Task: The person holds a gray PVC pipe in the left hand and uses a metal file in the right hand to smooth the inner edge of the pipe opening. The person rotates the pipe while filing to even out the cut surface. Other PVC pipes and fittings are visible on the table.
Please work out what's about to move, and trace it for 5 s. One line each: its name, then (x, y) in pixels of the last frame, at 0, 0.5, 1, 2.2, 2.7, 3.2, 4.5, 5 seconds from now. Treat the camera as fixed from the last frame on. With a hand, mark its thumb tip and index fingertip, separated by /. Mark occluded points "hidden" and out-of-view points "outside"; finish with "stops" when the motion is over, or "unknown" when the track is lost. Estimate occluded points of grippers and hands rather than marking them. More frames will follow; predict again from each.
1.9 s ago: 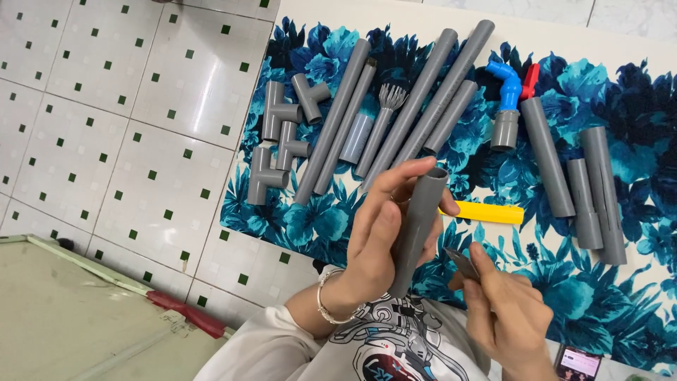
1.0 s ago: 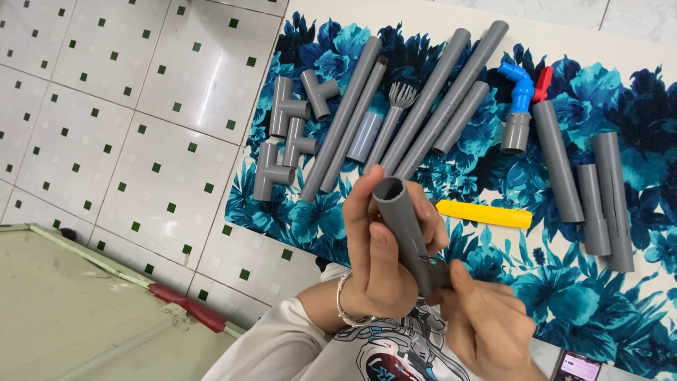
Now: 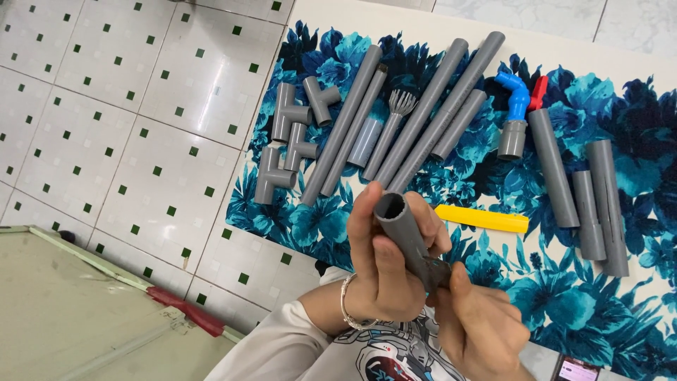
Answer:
left hand: (385, 244)/(377, 194) (393, 250)/(378, 194) (399, 251)/(391, 196) (392, 247)/(377, 189) (396, 250)/(388, 192) (397, 250)/(386, 194) (382, 241)/(370, 183) (380, 240)/(370, 181)

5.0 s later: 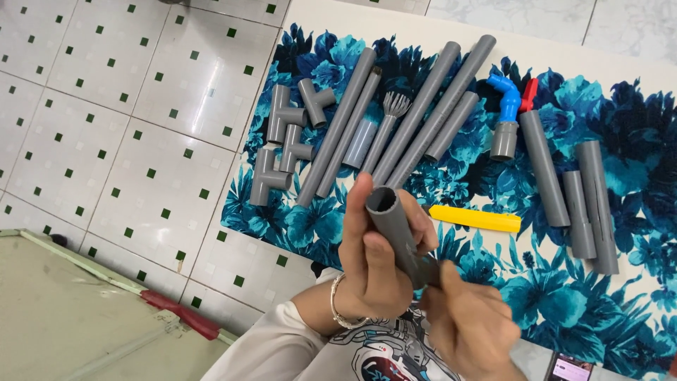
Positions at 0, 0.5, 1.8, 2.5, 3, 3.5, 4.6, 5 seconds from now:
left hand: (373, 241)/(363, 183) (376, 215)/(384, 158) (378, 247)/(374, 203) (368, 244)/(361, 199) (374, 245)/(368, 198) (371, 240)/(371, 194) (385, 223)/(389, 168) (384, 228)/(391, 174)

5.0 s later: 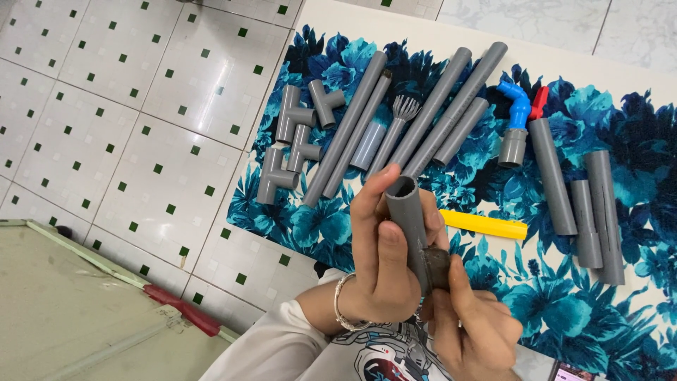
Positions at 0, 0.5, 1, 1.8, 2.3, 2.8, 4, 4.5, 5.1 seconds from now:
left hand: (391, 229)/(399, 175) (383, 224)/(386, 172) (384, 231)/(392, 180) (389, 235)/(399, 184) (386, 236)/(391, 185) (385, 233)/(390, 183) (386, 237)/(388, 183) (383, 236)/(386, 183) (381, 235)/(379, 180)
right hand: (442, 286)/(459, 260) (432, 286)/(454, 263) (433, 281)/(453, 261) (434, 283)/(458, 261) (431, 286)/(454, 264) (431, 286)/(453, 265) (429, 287)/(452, 271) (432, 284)/(446, 273) (430, 286)/(444, 271)

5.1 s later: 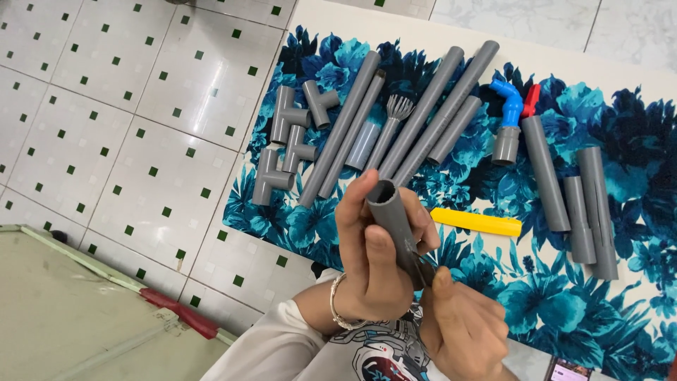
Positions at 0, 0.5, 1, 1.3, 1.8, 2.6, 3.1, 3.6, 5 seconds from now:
gray PVC pipe with scratched side: (399, 233) (396, 234) (396, 230) (398, 228) (400, 233) (439, 216) (484, 247) (490, 255) (436, 243)
flat dark metal file: (434, 291) (432, 289) (432, 288) (435, 290) (478, 285) (492, 289) (548, 288) (592, 273) (465, 295)
left hand: (374, 236)/(372, 181) (371, 237)/(366, 182) (371, 233)/(369, 177) (372, 228)/(370, 174) (373, 223)/(372, 167) (413, 199)/(430, 148) (455, 259)/(442, 228) (438, 264)/(452, 261) (423, 268)/(461, 236)
right hand: (426, 285)/(440, 270) (424, 281)/(435, 269) (425, 284)/(440, 266) (425, 284)/(440, 269) (486, 273)/(509, 240) (489, 264)/(546, 221) (555, 267)/(555, 202) (555, 255)/(538, 235) (449, 288)/(481, 265)

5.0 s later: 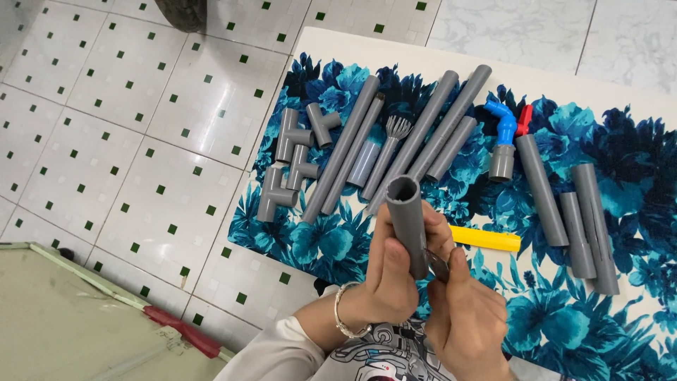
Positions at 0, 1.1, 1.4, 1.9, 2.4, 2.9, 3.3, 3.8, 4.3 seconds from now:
gray PVC pipe with scratched side: (410, 228) (408, 232) (411, 233) (417, 236) (415, 234) (421, 237) stops
left hand: (397, 247)/(434, 222) (397, 249)/(432, 229) (398, 249)/(435, 229) (405, 254)/(438, 233) (398, 251)/(432, 229) (405, 256)/(442, 235) stops
right hand: (434, 281)/(460, 255) (430, 280)/(454, 256) (432, 280)/(455, 258) (435, 279)/(459, 253) (436, 282)/(459, 258) (440, 280)/(460, 257) (440, 284)/(457, 286) (435, 279)/(469, 258) (432, 281)/(464, 256)

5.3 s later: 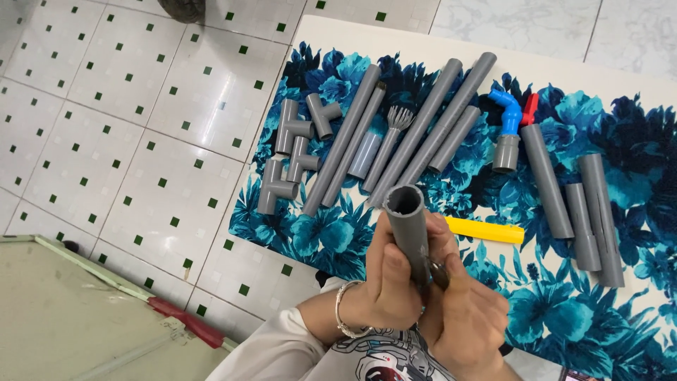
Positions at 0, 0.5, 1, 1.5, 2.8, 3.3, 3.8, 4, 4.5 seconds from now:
left hand: (396, 254)/(436, 232) (401, 252)/(439, 230) (400, 238)/(444, 221) (401, 232)/(447, 218) (400, 246)/(436, 228) (399, 252)/(436, 232) (398, 248)/(434, 230) (401, 251)/(439, 231) (403, 259)/(438, 235)

